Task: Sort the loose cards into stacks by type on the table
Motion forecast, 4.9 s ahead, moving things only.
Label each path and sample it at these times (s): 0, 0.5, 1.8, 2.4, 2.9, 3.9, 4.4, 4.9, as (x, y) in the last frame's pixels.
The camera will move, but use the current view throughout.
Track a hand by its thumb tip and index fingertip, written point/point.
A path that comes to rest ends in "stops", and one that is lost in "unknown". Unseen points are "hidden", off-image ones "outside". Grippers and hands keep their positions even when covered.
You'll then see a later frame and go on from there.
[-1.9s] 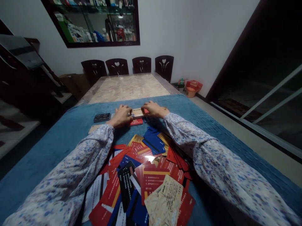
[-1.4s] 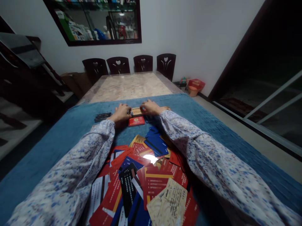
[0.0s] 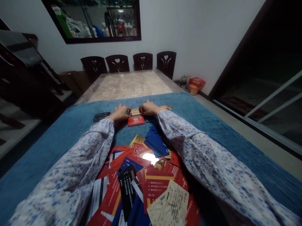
left hand: (129, 117)/(130, 114) (130, 117)/(131, 113) (134, 117)/(137, 113) (138, 126)/(143, 122) (144, 137)/(150, 130) (148, 147)/(154, 144) (147, 149)/(152, 143) (149, 149)/(150, 149)
right hand: (142, 114)/(140, 112) (142, 114)/(140, 112) (151, 111)/(149, 110) (158, 121)/(156, 120) (162, 131)/(159, 128) (157, 153)/(158, 143) (159, 157)/(156, 144) (160, 155)/(156, 147)

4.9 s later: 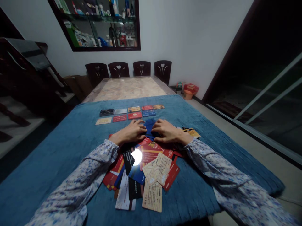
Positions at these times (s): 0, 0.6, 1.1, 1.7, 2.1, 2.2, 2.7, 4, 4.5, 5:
blue cards: (150, 128) (151, 128) (151, 126) (151, 124) (151, 123) (151, 123) (150, 122) (150, 123) (150, 124) (150, 120)
left hand: (145, 136)/(146, 137) (145, 130)/(145, 130) (141, 128)/(146, 127) (142, 128)/(149, 121) (142, 127)/(147, 120) (142, 127)/(147, 120) (141, 127)/(145, 118) (143, 129)/(146, 120) (143, 130)/(146, 122) (143, 126)/(146, 120)
right hand: (154, 140)/(151, 135) (156, 130)/(155, 131) (157, 130)/(154, 130) (158, 127)/(153, 121) (158, 126)/(154, 119) (158, 126)/(154, 119) (159, 126)/(154, 118) (158, 129)/(155, 120) (158, 129)/(155, 122) (159, 124)/(155, 120)

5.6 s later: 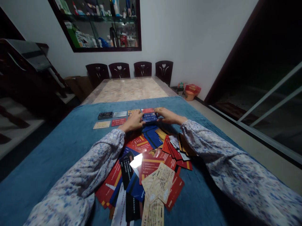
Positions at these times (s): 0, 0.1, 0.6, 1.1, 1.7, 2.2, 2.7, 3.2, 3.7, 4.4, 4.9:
left hand: (144, 123)/(145, 118) (144, 122)/(145, 117) (145, 120)/(144, 115) (145, 120)/(144, 117) (145, 120)/(144, 117) (145, 120)/(145, 118) (145, 120)/(145, 117) (147, 118)/(149, 115) (158, 120)/(160, 123) (181, 132)/(182, 133) (194, 144)/(192, 142)
right hand: (158, 121)/(152, 116) (157, 120)/(152, 115) (157, 118)/(153, 114) (155, 119)/(152, 115) (156, 119)/(152, 116) (156, 119)/(152, 116) (156, 119)/(152, 116) (162, 117)/(159, 117) (173, 119)/(171, 121) (195, 130)/(192, 132) (196, 136)/(190, 135)

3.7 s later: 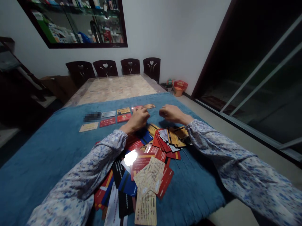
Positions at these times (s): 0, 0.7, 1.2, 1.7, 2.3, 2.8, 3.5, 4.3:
gold cards with black stripe: (180, 134) (180, 134) (184, 133) (183, 131) (183, 133) (184, 134) (186, 133) (185, 131)
left hand: (147, 117)/(149, 120) (170, 127)/(170, 128) (181, 136)/(180, 135) (180, 137)/(175, 135) (176, 135)/(170, 136) (174, 136)/(171, 137) (177, 135)/(173, 137) (170, 128)/(176, 128)
right hand: (162, 114)/(160, 117) (182, 123)/(180, 126) (183, 129)/(178, 129) (184, 134)/(178, 129) (183, 136)/(180, 131) (183, 136)/(180, 134) (185, 134)/(185, 136) (187, 131)/(183, 132)

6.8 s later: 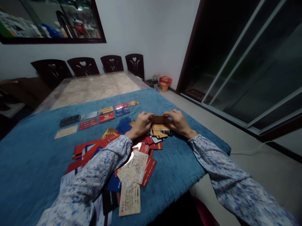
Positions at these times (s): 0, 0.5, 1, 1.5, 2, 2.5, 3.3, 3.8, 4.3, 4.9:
gold cards with black stripe: (160, 119) (159, 118) (158, 117) (158, 117) (158, 118) (157, 118) (144, 118) (130, 119) (117, 117) (107, 113)
left hand: (151, 120)/(155, 117) (150, 121)/(154, 115) (150, 122)/(153, 115) (150, 123)/(153, 116) (150, 123)/(152, 118) (151, 123)/(151, 117) (138, 124)/(138, 120) (124, 124)/(125, 120) (111, 124)/(112, 118) (103, 120)/(103, 115)
right hand: (165, 119)/(161, 116) (165, 121)/(160, 114) (163, 121)/(159, 113) (162, 122)/(160, 112) (163, 122)/(160, 113) (163, 123)/(159, 116) (151, 122)/(149, 116) (139, 122)/(136, 116) (125, 120)/(124, 116) (116, 115)/(115, 112)

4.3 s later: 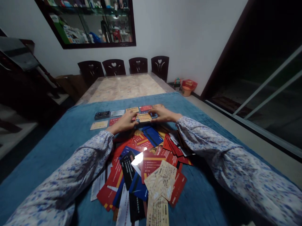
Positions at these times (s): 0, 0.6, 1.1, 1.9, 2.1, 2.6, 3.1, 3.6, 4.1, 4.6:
gold cards with black stripe: (143, 117) (132, 110) (131, 108) (130, 108) stops
left hand: (137, 123)/(138, 118) (129, 118)/(129, 113) (128, 115)/(128, 111) (128, 115)/(128, 113) (128, 115)/(128, 113) (128, 115)/(129, 112) (128, 115)/(130, 112) (128, 112)/(130, 109) (136, 114)/(139, 110) (144, 120)/(148, 115)
right hand: (150, 122)/(149, 117) (141, 115)/(140, 112) (140, 112)/(138, 110) (139, 114)/(139, 112) (139, 113)/(138, 111) (139, 113)/(138, 111) (139, 113)/(138, 111) (142, 110)/(141, 106) (153, 111)/(150, 108) (161, 115)/(157, 112)

